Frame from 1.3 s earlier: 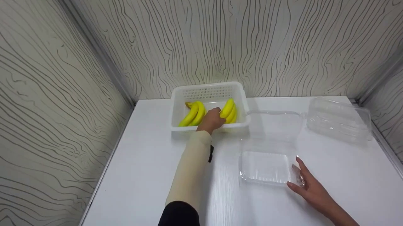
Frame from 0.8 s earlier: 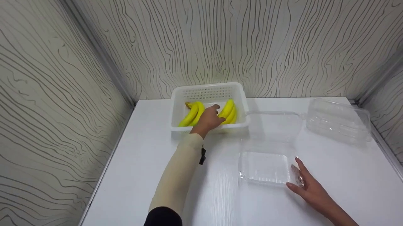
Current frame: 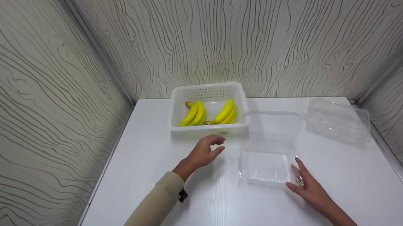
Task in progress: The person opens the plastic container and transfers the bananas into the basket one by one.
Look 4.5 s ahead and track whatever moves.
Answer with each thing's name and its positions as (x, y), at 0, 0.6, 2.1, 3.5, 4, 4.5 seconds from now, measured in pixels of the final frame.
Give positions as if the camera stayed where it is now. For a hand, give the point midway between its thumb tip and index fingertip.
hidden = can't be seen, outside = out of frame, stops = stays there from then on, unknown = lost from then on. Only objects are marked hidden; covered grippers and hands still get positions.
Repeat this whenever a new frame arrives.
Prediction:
clear plastic clamshell container: (269, 158) (270, 158) (271, 162) (269, 165) stops
left hand: (230, 149) (239, 135) (250, 152) (244, 171) (238, 166) (243, 178)

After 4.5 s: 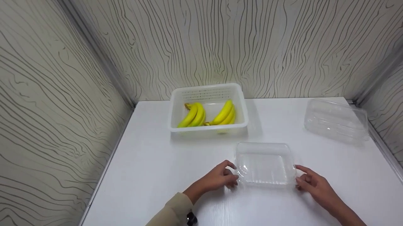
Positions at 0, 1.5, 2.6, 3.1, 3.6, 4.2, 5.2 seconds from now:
clear plastic clamshell container: (266, 166) (264, 163) (264, 163) (265, 162) (265, 162) (265, 162) (276, 146)
left hand: (242, 178) (241, 179) (242, 178) (243, 179) (243, 176) (244, 164) (256, 152)
right hand: (299, 176) (296, 185) (295, 184) (297, 185) (298, 181) (298, 165) (306, 155)

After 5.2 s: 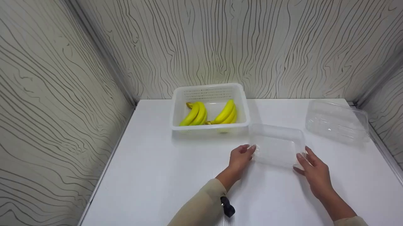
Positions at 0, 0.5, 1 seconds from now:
clear plastic clamshell container: (277, 146) (278, 132) (277, 122)
left hand: (258, 151) (259, 140) (257, 135)
right hand: (306, 155) (308, 142) (307, 135)

